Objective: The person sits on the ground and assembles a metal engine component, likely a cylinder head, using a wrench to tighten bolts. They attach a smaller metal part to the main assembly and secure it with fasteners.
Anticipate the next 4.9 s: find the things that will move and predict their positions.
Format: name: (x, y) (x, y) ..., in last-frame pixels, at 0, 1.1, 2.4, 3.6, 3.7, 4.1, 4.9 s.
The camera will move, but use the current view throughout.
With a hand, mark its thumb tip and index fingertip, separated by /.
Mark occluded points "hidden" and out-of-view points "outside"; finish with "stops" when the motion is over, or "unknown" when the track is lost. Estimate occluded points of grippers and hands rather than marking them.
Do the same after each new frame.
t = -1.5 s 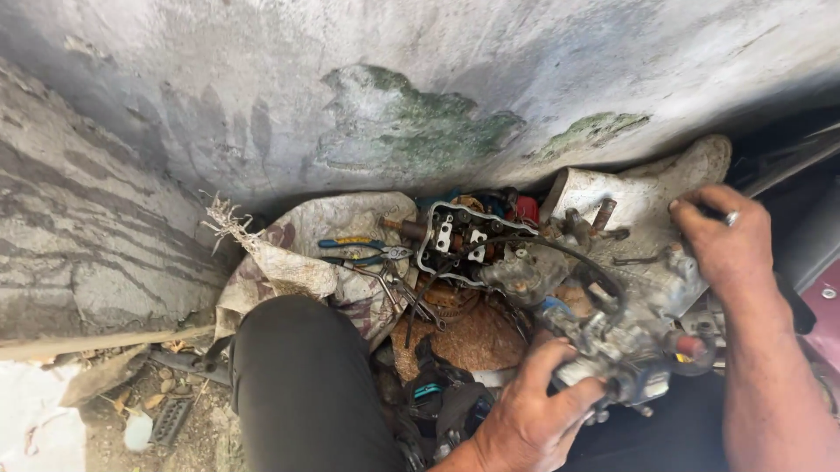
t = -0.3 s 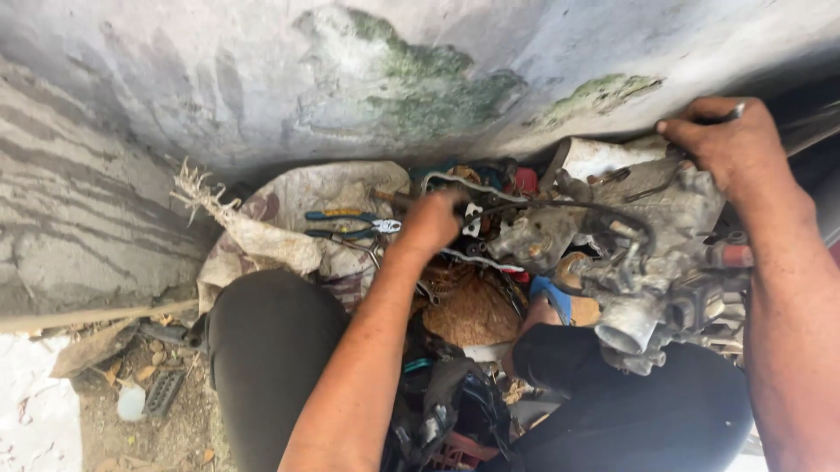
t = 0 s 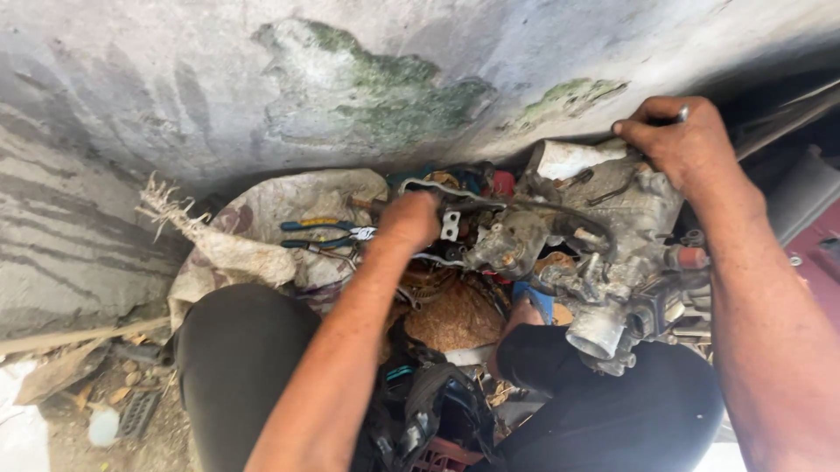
metal intake manifold with throttle body and hoses: (623, 249) (618, 243) (586, 218) (604, 206) (605, 195) stops
metal ring wrench: (677, 117) (680, 129) (581, 87) (652, 173) (649, 154) (646, 160) (650, 181)
left hand: (426, 228)/(443, 221) (456, 114)/(462, 93) (589, 256)/(560, 180) (585, 274)/(571, 168) (593, 262)/(562, 162) (574, 225)/(548, 161) (571, 229)/(548, 175)
right hand: (614, 129)/(624, 141) (613, 132)/(629, 141) (566, 101)/(577, 116) (615, 169)/(617, 161) (620, 153)/(623, 145) (618, 150)/(623, 143) (625, 160)/(626, 148)

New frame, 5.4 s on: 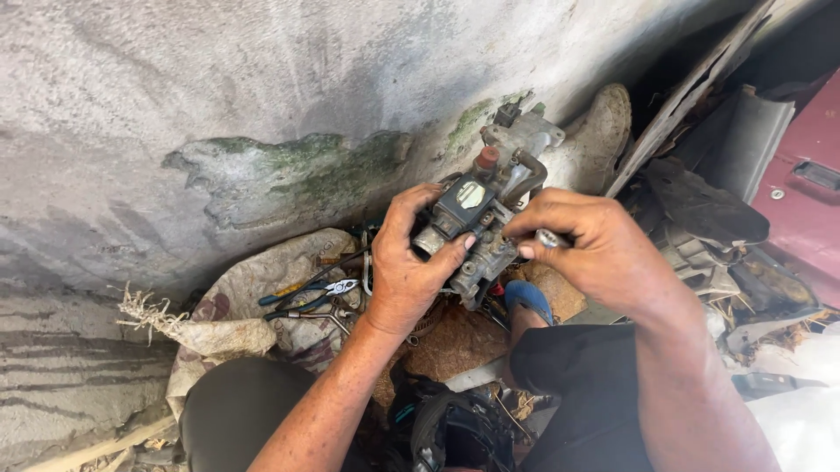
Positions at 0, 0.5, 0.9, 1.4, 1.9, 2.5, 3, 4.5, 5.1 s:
metal intake manifold with throttle body and hoses: (495, 197) (485, 193) (486, 187) (483, 205) (494, 206) (492, 193) (469, 188) (470, 185) (463, 185)
metal ring wrench: (551, 239) (545, 224) (546, 198) (523, 249) (545, 227) (553, 226) (543, 222) (568, 137) (542, 108)
left hand: (470, 234)/(435, 193) (466, 230)/(429, 187) (462, 223)/(432, 181) (456, 257)/(426, 198) (454, 265)/(431, 199) (440, 241)/(416, 178) (411, 216)/(395, 165) (399, 188)/(424, 166) (374, 192)/(409, 172)
right hand: (517, 238)/(497, 228) (510, 236)/(493, 217) (509, 223)/(504, 221) (491, 275)/(483, 259) (518, 253)/(503, 241) (539, 249)/(528, 236) (529, 241)/(519, 227) (543, 132)/(534, 133) (516, 94)/(511, 96)

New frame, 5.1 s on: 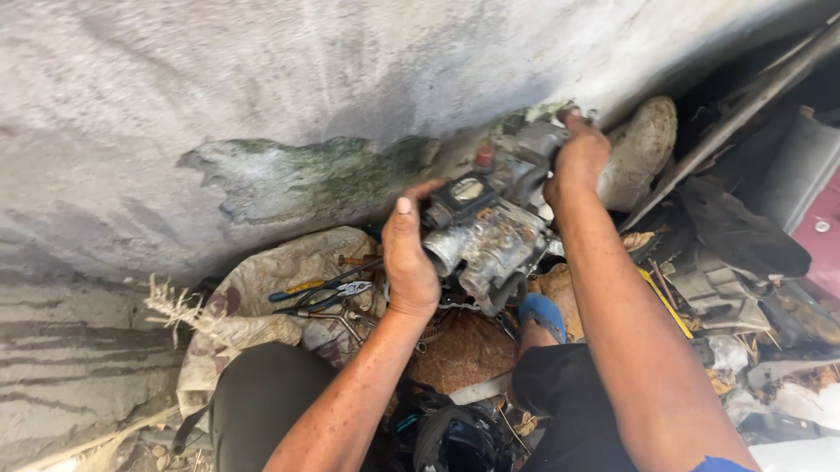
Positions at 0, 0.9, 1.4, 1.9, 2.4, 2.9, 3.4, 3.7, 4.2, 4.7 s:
metal intake manifold with throttle body and hoses: (496, 199) (459, 184) (467, 190) (456, 198) (437, 211) (432, 212) (439, 220) (441, 216) stops
metal ring wrench: (588, 121) (571, 143) (557, 113) (513, 130) (492, 148) (483, 169) (501, 178) (502, 183) (477, 203) (486, 204)
left hand: (403, 205)/(442, 185) (367, 163)/(401, 155) (447, 184)/(394, 141) (428, 212)/(389, 161) (391, 231)/(361, 179) (391, 221)/(362, 173) (385, 233)/(361, 179) (387, 228)/(365, 174) (384, 226)/(361, 174) (378, 219)/(354, 171)
right hand: (562, 104)/(555, 105) (564, 114)/(553, 112) (533, 134)/(540, 96) (521, 144)/(500, 127) (514, 154)/(485, 138) (488, 187)/(470, 181) (488, 212)/(462, 190) (484, 213)/(460, 171) (466, 206)/(466, 171) (467, 200)/(461, 171)

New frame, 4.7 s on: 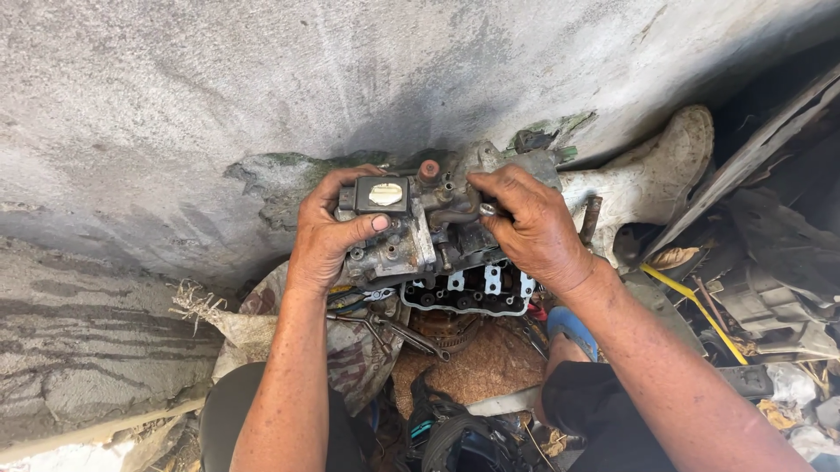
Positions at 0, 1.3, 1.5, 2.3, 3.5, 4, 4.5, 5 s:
metal ring wrench: (491, 208) (542, 179) (542, 193) (587, 223) (483, 265) (482, 255) (478, 263) (513, 257)
right hand: (473, 205)/(466, 178) (507, 204)/(491, 194) (515, 218)/(495, 210) (563, 244)/(538, 210) (459, 243)/(468, 228) (453, 251)/(459, 246) (446, 253)/(451, 250) (466, 250)/(470, 247)

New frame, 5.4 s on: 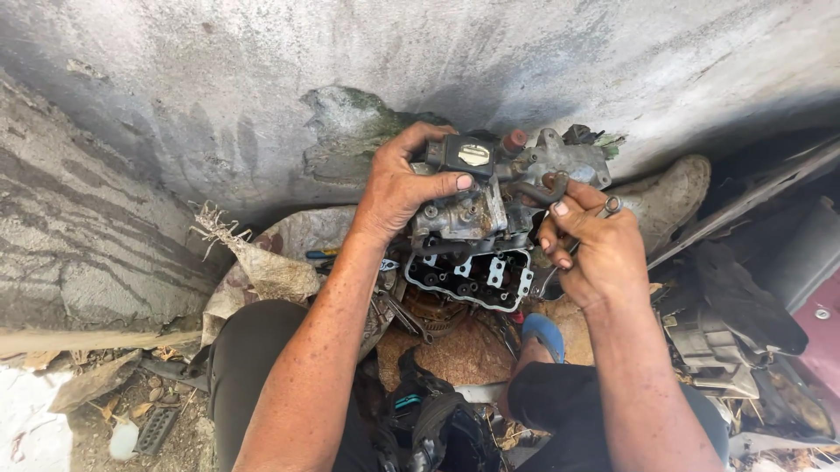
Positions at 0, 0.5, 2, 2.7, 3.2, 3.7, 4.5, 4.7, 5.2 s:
metal ring wrench: (591, 229) (595, 185) (619, 178) (613, 180) (582, 155) (586, 204) (575, 151) (567, 150) (587, 213)
left hand: (472, 183)/(453, 139) (483, 194)/(464, 149) (478, 201)/(466, 161) (476, 199)/(463, 157) (462, 192)/(449, 152) (462, 190)/(449, 146) stops
right hand: (555, 205)/(551, 186) (560, 187)/(552, 154) (555, 175)/(554, 182) (549, 171)/(545, 180) (538, 169)/(537, 181) (552, 198)/(542, 206) (533, 161)/(530, 153) (527, 155)/(521, 144) (548, 207)/(542, 209)

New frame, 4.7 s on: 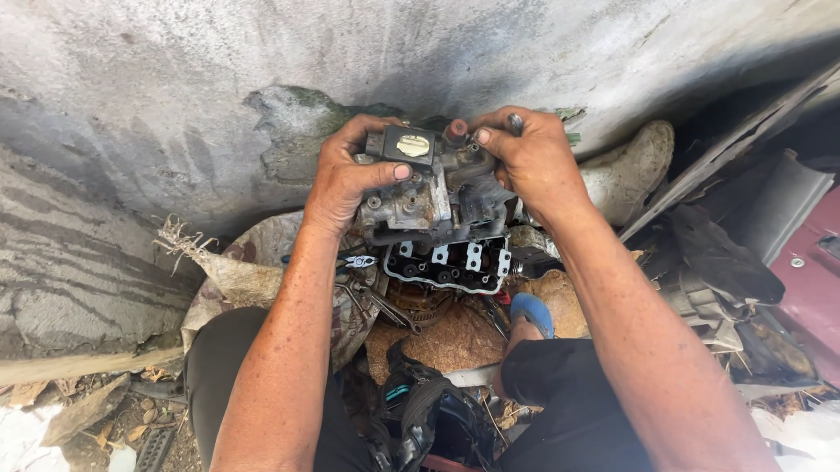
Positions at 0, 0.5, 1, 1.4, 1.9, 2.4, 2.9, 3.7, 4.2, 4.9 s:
metal intake manifold with throttle body and hoses: (453, 181) (462, 181) (461, 183) (454, 186) (470, 184) (467, 198) (483, 226) (475, 225) (459, 217) (440, 202)
metal ring wrench: (516, 126) (541, 186) (541, 146) (465, 137) (618, 111) (604, 159) (617, 206) (602, 212) (590, 209) (579, 198)
left hand: (411, 172)/(396, 132) (410, 174)/(395, 133) (412, 177)/(398, 135) (417, 181)/(403, 136) (417, 189)/(405, 143) (406, 203)/(396, 153) (410, 260)/(405, 194) (384, 255)/(363, 196) (357, 237)/(343, 195) (335, 192)/(311, 154)
right hand: (477, 135)/(471, 125) (504, 184)/(499, 187) (509, 140)/(500, 126) (447, 137)/(446, 141) (587, 114)/(576, 101) (573, 159)/(570, 132) (581, 201)/(572, 171) (582, 180)/(568, 173) (566, 176)/(557, 171) (552, 174)/(546, 159)

